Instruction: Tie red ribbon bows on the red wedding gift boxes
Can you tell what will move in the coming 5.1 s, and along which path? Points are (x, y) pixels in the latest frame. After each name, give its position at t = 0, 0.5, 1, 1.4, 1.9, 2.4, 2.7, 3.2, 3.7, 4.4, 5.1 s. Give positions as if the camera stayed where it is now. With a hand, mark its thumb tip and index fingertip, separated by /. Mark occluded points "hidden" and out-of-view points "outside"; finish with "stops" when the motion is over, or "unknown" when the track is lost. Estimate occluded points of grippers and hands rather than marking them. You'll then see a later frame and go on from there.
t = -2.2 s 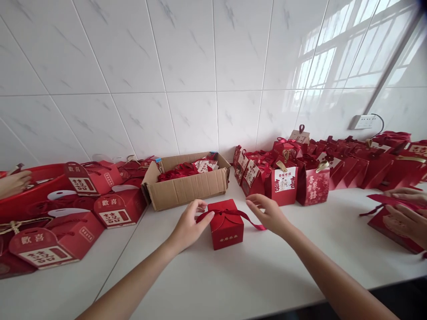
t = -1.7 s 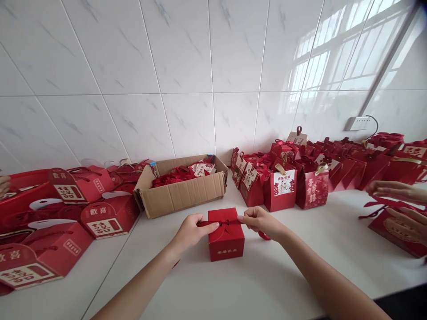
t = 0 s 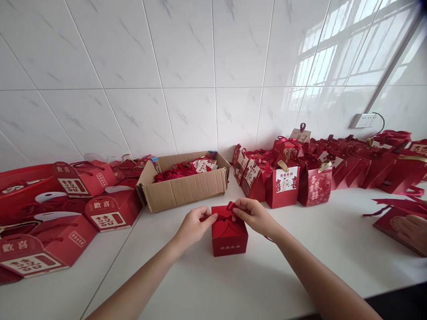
small red gift box with gold emblem: (229, 233) (230, 236) (230, 237) (231, 238) (228, 236) (226, 237) (222, 240) (223, 252) stops
red satin ribbon: (230, 210) (221, 210) (226, 210) (227, 212) (226, 212) (226, 213) (222, 214) (222, 230) (222, 227) (222, 233) (219, 233)
left hand: (219, 213)/(211, 224) (232, 191)/(227, 190) (221, 203)/(219, 199) (227, 217)/(223, 217) (222, 215)/(222, 217) (221, 210)/(221, 211) (221, 219)/(220, 219) (217, 226)/(220, 224) (216, 225)/(221, 214) (216, 227)/(221, 216) (216, 222)/(222, 216)
right hand: (231, 208)/(233, 215) (227, 217)/(226, 220) (226, 210)/(232, 222) (227, 208)/(235, 206) (228, 216)/(224, 218) (226, 213)/(225, 227) (223, 216)/(219, 225) (236, 228)/(229, 220) (233, 223)/(234, 228) (234, 225)/(235, 231) (233, 236)/(214, 241)

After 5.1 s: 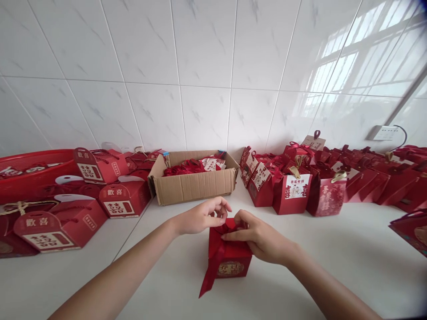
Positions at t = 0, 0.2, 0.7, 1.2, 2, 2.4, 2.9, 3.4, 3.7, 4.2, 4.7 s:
red satin ribbon: (228, 231) (229, 227) (227, 228) (228, 229) (236, 232) (236, 236) (236, 231) (235, 233) (234, 234) (235, 236) (232, 234)
left hand: (225, 220)/(231, 215) (229, 224)/(234, 223) (229, 223)/(230, 213) (229, 223)/(226, 217) (234, 228)/(232, 232) (236, 230)/(232, 233) (236, 229)/(234, 233) (235, 235)/(231, 237) (236, 241)/(230, 233) (239, 237)/(231, 240) (229, 217)/(231, 216)
right hand: (241, 237)/(222, 239) (242, 235)/(221, 239) (242, 235)/(221, 238) (244, 235)/(223, 240) (247, 227)/(249, 235) (245, 254)/(262, 275) (237, 225)/(247, 234) (246, 218)/(256, 229) (248, 220)/(258, 230) (250, 222)/(260, 232) (250, 211)/(245, 212)

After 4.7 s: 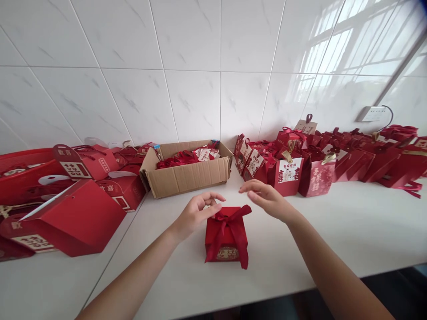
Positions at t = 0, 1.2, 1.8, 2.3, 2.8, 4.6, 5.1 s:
small red gift box with gold emblem: (225, 237) (225, 241) (307, 228) (328, 202) stops
red satin ribbon: (227, 220) (227, 222) (309, 211) hidden hidden (335, 189) (335, 189)
plain red tapered gift box: (79, 219) (79, 219) (79, 219) (79, 219) (91, 223) (242, 202) (244, 208)
white wedding couple card: hidden hidden hidden hidden hidden (207, 141) (237, 203)
left hand: (223, 205)/(225, 204) (220, 202)/(217, 199) (215, 195)/(206, 183) outside/(36, 141) (78, 215)/(41, 200) (214, 148)/(205, 139) (241, 222)/(241, 183)
right hand: (243, 197)/(239, 199) (228, 250)/(222, 221) (316, 233)/(315, 203) unknown

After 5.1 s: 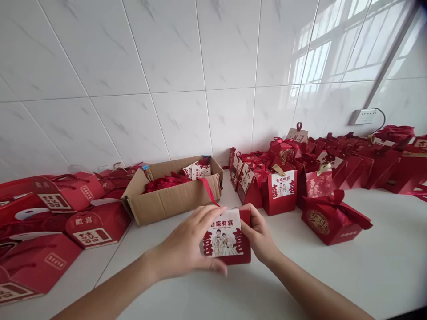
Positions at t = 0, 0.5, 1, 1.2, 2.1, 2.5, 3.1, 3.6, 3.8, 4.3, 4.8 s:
plain red tapered gift box: (230, 240) (225, 243) (224, 245) (224, 245) (224, 245) (224, 243) (223, 265) (221, 267) (220, 264) stops
white wedding couple card: (223, 234) (222, 234) (225, 233) (225, 232) (225, 233) (225, 233) (222, 252) (217, 251) (216, 250) (213, 256) (214, 254)
cardboard box of ribbons: (175, 192) (175, 192) (175, 192) (175, 192) (175, 192) (176, 189) (177, 194) (178, 198) (180, 201) stops
left hand: (226, 260)/(227, 208) (219, 223)/(217, 219) (225, 225)/(220, 218) (224, 225)/(218, 221) (224, 225)/(217, 224) (174, 191)/(175, 189) (160, 233)/(166, 230) (167, 217)/(171, 221) (160, 185)/(173, 175) (173, 173)/(169, 170) (172, 165)/(169, 169)
right hand: (236, 218)/(238, 218) (242, 218)/(238, 219) (237, 220)/(235, 217) (234, 221)/(237, 218) (227, 227)/(233, 220) (226, 227)/(236, 229) (222, 236)/(220, 222) (212, 233)/(212, 216) stops

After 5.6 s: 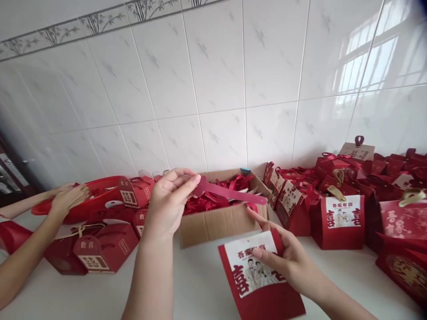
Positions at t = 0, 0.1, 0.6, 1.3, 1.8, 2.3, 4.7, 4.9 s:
plain red tapered gift box: (261, 278) (252, 269) (247, 245) (257, 243) (260, 257) (274, 252) hidden (280, 208)
white wedding couple card: (256, 263) (247, 263) (244, 249) (258, 241) (260, 252) (267, 234) hidden (277, 201)
dark red strap with rounded end: (227, 192) (230, 194) (270, 246) (272, 204) (255, 176) (280, 197) (244, 187) (246, 188)
left hand: (201, 175)/(193, 172) (207, 179)/(200, 178) (249, 205)/(239, 195) (242, 201)/(237, 186) (226, 188)/(228, 183) (239, 207)/(247, 203) (234, 193)/(233, 187) (240, 196)/(237, 188)
right hand: (255, 247)/(249, 226) (251, 252)/(248, 238) (272, 249)/(268, 260) (265, 234)/(266, 226) (270, 248)/(274, 241) (261, 216)/(258, 206) unknown

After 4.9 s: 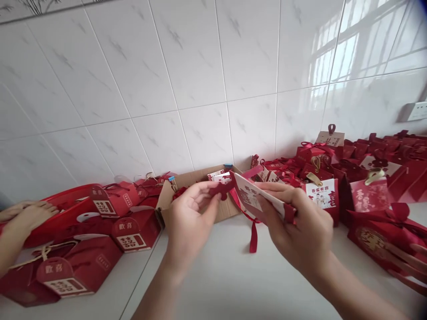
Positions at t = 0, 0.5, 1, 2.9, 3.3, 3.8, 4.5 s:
plain red tapered gift box: (260, 203) (260, 224) (256, 230) (232, 229) stops
white wedding couple card: (257, 196) (259, 207) (251, 214) (231, 219) stops
dark red strap with rounded end: (227, 186) (242, 198) (233, 200) (184, 251) (218, 238) (221, 245) hidden
left hand: (222, 194)/(218, 186) (246, 208)/(241, 190) (234, 208)/(239, 200) (191, 252)/(190, 261) (218, 240)/(216, 243) (227, 245)/(225, 249) (219, 224)/(224, 231)
right hand: (263, 201)/(265, 207) (254, 199)/(255, 196) (249, 208)/(251, 203) (231, 216)/(238, 213) stops

